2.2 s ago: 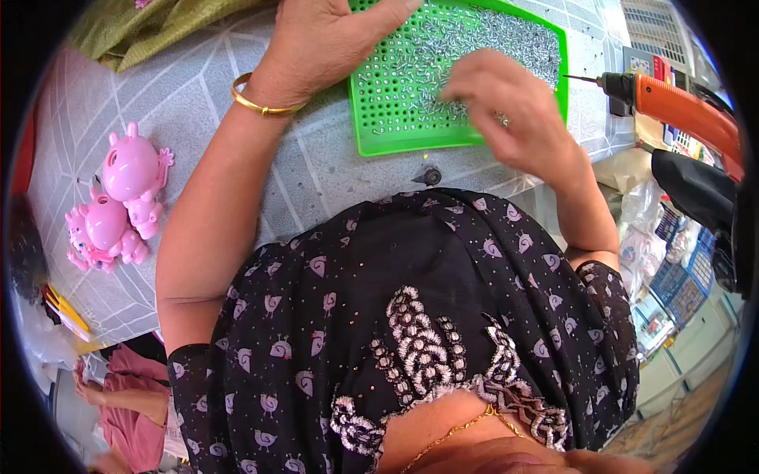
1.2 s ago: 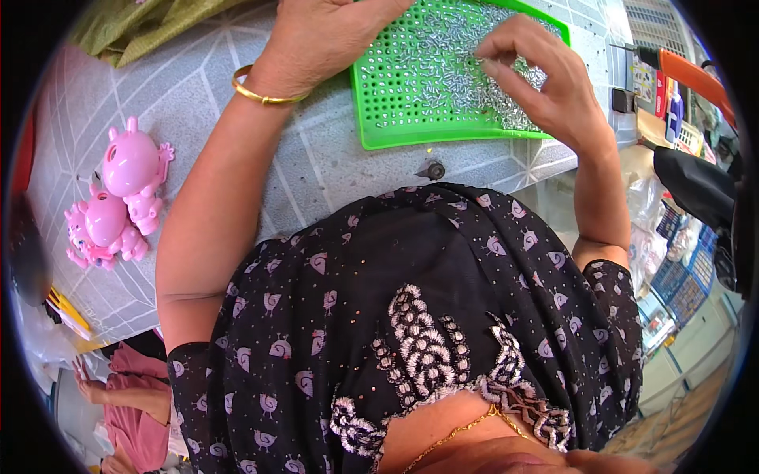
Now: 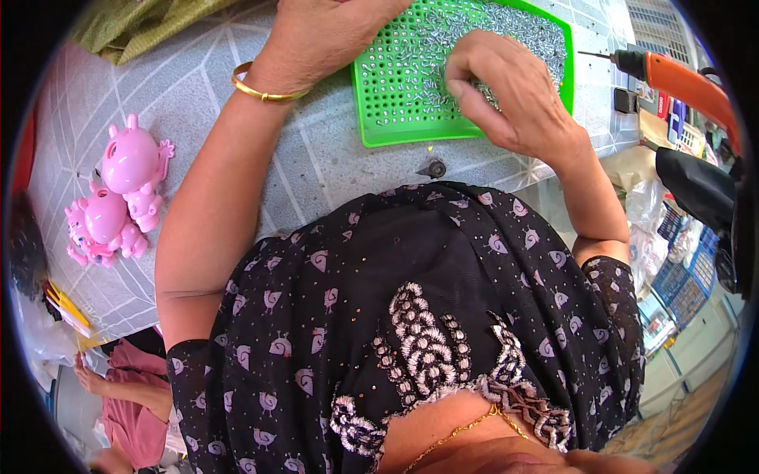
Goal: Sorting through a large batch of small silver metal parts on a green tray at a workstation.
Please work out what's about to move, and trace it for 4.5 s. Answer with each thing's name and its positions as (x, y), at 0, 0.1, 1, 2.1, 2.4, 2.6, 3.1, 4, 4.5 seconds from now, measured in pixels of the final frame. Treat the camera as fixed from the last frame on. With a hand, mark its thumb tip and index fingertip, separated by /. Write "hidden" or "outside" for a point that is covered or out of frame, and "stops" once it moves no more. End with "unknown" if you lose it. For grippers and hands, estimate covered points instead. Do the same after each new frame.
small dark screw: hidden hidden hidden hidden hidden hidden (446, 43) (512, 30) hidden
right hand: (459, 82)/(463, 77) (482, 70)/(483, 62) (502, 114)/(503, 107) (556, 47)/(560, 47) (598, 30)/(604, 22) (543, 24)/(543, 14) (457, 47)/(458, 37) (513, 17)/(509, 13) outside

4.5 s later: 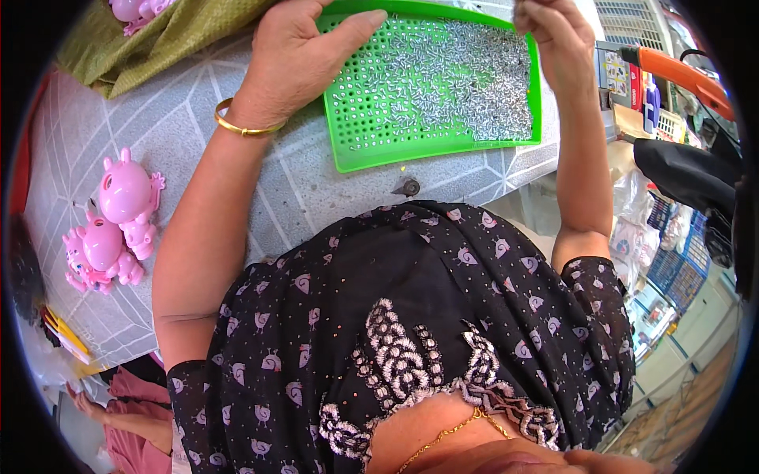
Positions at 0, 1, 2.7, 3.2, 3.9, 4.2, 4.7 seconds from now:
right hand: (529, 6)/outside (486, 81)/(485, 72) (551, 12)/(551, 10) (459, 87)/(452, 75) (451, 95)/(448, 88) (450, 95)/(447, 87) (468, 73)/(468, 74)

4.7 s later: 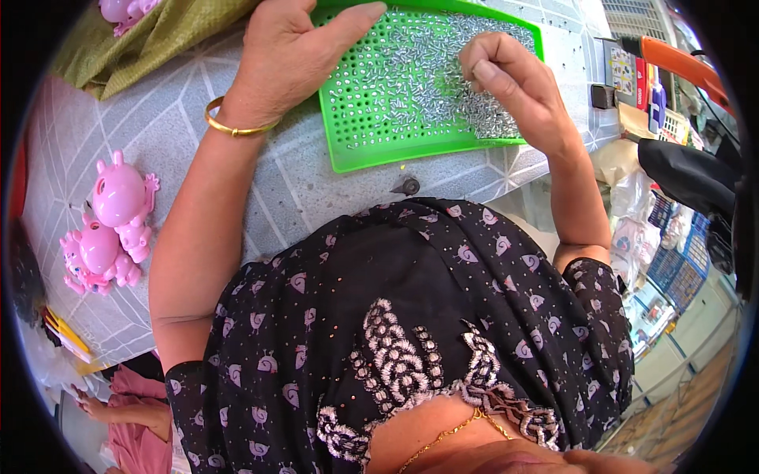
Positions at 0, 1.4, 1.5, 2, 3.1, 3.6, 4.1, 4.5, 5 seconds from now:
small dark screw: hidden hidden hidden hidden (459, 89) (502, 75) hidden hidden hidden
right hand: (474, 69)/(474, 71) (475, 106)/(478, 97) (459, 105)/(458, 92) (481, 96)/(483, 91) (471, 93)/(471, 83) (511, 74)/(508, 76) (544, 7)/outside (490, 90)/(489, 83) (488, 95)/(491, 86)

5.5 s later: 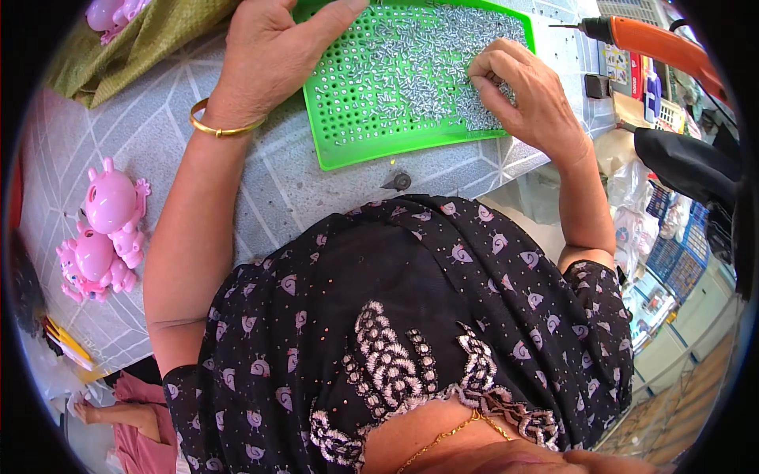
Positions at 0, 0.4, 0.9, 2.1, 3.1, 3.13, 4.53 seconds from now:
small dark screw: hidden hidden hidden (451, 93) (452, 93) (452, 94) (514, 84)
right hand: (483, 79)/(484, 72) (479, 87)/(480, 80) (503, 50)/(506, 44) (467, 99)/(468, 92) (466, 97)/(470, 91) (466, 97)/(471, 91) (519, 80)/(509, 91)

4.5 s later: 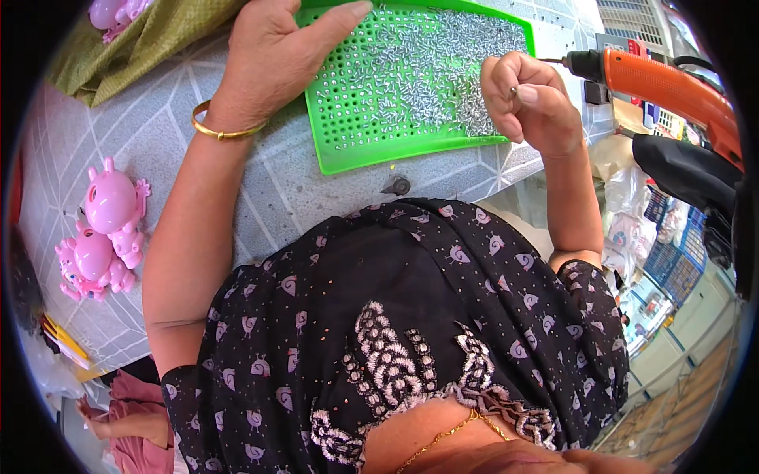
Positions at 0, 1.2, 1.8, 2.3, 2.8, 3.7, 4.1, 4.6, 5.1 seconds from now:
left hand: (368, 11)/outside (364, 13)/outside (365, 12)/outside (365, 11)/outside (362, 13)/outside (363, 12)/outside (363, 12)/outside (361, 14)/(344, 33) (359, 16)/(339, 38)
right hand: (519, 87)/(508, 98) (475, 110)/(478, 99) (481, 103)/(481, 95) (486, 98)/(490, 93) outside (474, 113)/(470, 83) (443, 64)/(434, 36) (430, 72)/(413, 55) (445, 106)/(446, 96)

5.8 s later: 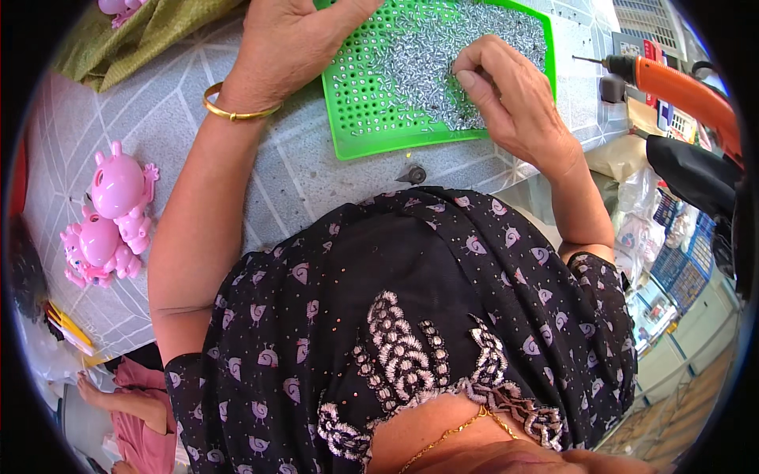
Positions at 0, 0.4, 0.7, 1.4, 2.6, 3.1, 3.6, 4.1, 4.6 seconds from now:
right hand: (464, 74)/(469, 69) (542, 19)/(538, 10) outside (442, 113)/(444, 101) (463, 80)/(463, 88) (526, 13)/(520, 17) outside (437, 99)/(434, 81) (487, 93)/(481, 83)

